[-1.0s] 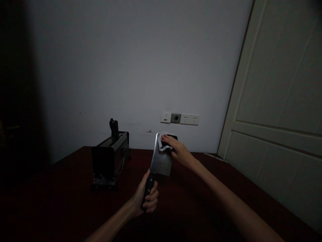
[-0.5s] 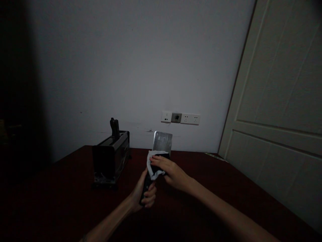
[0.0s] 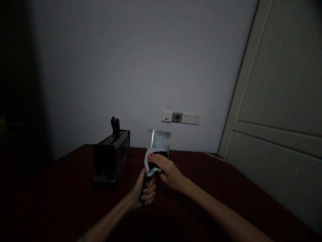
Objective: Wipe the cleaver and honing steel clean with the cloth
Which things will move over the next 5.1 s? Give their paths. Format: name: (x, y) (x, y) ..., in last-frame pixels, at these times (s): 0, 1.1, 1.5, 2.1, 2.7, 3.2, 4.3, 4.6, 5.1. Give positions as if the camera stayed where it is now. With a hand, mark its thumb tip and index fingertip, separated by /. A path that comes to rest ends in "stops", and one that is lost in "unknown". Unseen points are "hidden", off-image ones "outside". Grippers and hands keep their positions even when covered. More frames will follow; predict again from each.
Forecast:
black-handled cleaver with a hole in the blade: (159, 150) (160, 160) (154, 151) (158, 150) (159, 151) (161, 151) (156, 153) (158, 155) (160, 159)
black and white cloth: (155, 161) (166, 136) (157, 169) (155, 165) (160, 166) (157, 168) (178, 153) (180, 156) (173, 159)
left hand: (146, 166)/(148, 187) (149, 168)/(151, 190) (142, 163)/(144, 183) (145, 165)/(147, 186) (147, 165)/(147, 187) (147, 166)/(149, 186) (149, 166)/(155, 176) (157, 173)/(158, 179) (165, 182)/(159, 184)
right hand: (164, 172)/(148, 161) (171, 146)/(159, 135) (167, 178)/(150, 168) (165, 176)/(147, 169) (170, 177)/(153, 170) (168, 178)/(151, 167) (178, 152)/(175, 149) (179, 155)/(176, 151) (176, 164)/(170, 155)

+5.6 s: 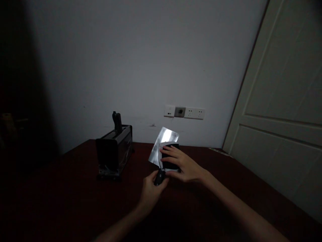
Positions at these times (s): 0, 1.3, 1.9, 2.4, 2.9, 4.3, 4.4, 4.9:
black-handled cleaver with a hole in the blade: (160, 149) (157, 148) (158, 146) (157, 143) (155, 142) (161, 143) (162, 143) (166, 138)
black and white cloth: (169, 157) (165, 153) (166, 150) (185, 164) (177, 178) (177, 182) stops
left hand: (169, 178)/(166, 176) (162, 173)/(162, 172) (162, 172)/(162, 170) (160, 166)/(160, 167) (160, 162)/(162, 168) (161, 157)/(169, 172) (161, 157)/(164, 169) (179, 166)/(186, 167)
right hand: (169, 173)/(161, 162) (161, 166)/(160, 162) (161, 160)/(160, 155) (181, 160)/(181, 159) (172, 184)/(170, 180) (165, 168)/(170, 178) (167, 166)/(174, 176) (176, 166)/(184, 177)

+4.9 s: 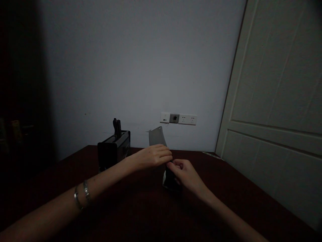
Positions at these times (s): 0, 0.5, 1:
black-handled cleaver with a hole in the blade: (158, 141) (154, 133) (152, 131)
left hand: (168, 162)/(174, 163) (164, 153)/(168, 153) (159, 146)/(165, 145)
right hand: (166, 162)/(172, 172) (163, 152)/(163, 160) (167, 154)/(161, 156)

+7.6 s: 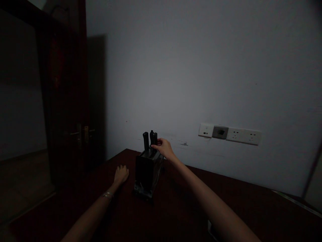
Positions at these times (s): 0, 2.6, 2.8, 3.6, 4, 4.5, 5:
black and white cloth: hidden outside outside outside outside outside (229, 233)
black-handled cleaver with a plain blade: (155, 141) (218, 175) (227, 186) (218, 198) (222, 194) (205, 180) (201, 196)
right hand: (152, 146)/(154, 142) (212, 160)/(213, 155) (221, 175)/(221, 167) (220, 232)/(207, 216) (216, 231)/(204, 222) (242, 218)/(234, 200) (228, 234)/(227, 213)

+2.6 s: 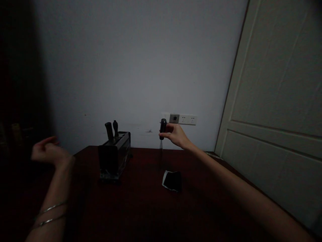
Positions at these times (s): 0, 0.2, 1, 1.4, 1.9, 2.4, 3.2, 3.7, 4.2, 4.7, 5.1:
black and white cloth: (172, 180) (172, 180) (172, 180) (172, 180) (172, 180) (172, 179) (160, 146) (153, 165) (151, 173) (156, 160) (162, 144)
black-handled cleaver with a plain blade: (162, 143) (165, 147) (162, 157) (165, 154) (158, 151) (156, 163) (159, 165) (160, 157) (159, 160) (159, 166) (162, 169)
right hand: (159, 134)/(160, 132) (163, 142)/(164, 137) (162, 175)/(154, 169) (160, 177)/(154, 174) (178, 167)/(176, 159) (174, 182)/(175, 171) (163, 149)/(161, 141) (160, 175)/(151, 167) (157, 183)/(149, 173) (163, 169)/(155, 159) (167, 151)/(160, 142)

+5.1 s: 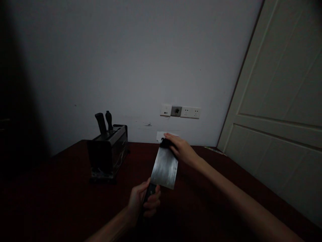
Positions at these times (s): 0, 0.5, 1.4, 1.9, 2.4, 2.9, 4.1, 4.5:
black and white cloth: (167, 140) (158, 166) (172, 146) (174, 151) (164, 183) (167, 168) (170, 143) (161, 174)
black-handled cleaver with a plain blade: (165, 169) (163, 163) (164, 169) (166, 173) (165, 163) (167, 173) (169, 177) (166, 160)
left hand: (152, 180)/(157, 191) (151, 179)/(154, 191) (152, 180)/(155, 192) (153, 183)/(157, 195) (152, 181)/(150, 197) (154, 184)/(157, 199) (156, 187)/(160, 200) (152, 181)/(155, 195)
right hand: (170, 147)/(162, 136) (166, 174)/(154, 164) (178, 153)/(170, 143) (180, 160)/(171, 148) (173, 194)/(160, 181) (173, 179)/(163, 167) (174, 149)/(166, 138) (169, 184)/(158, 172)

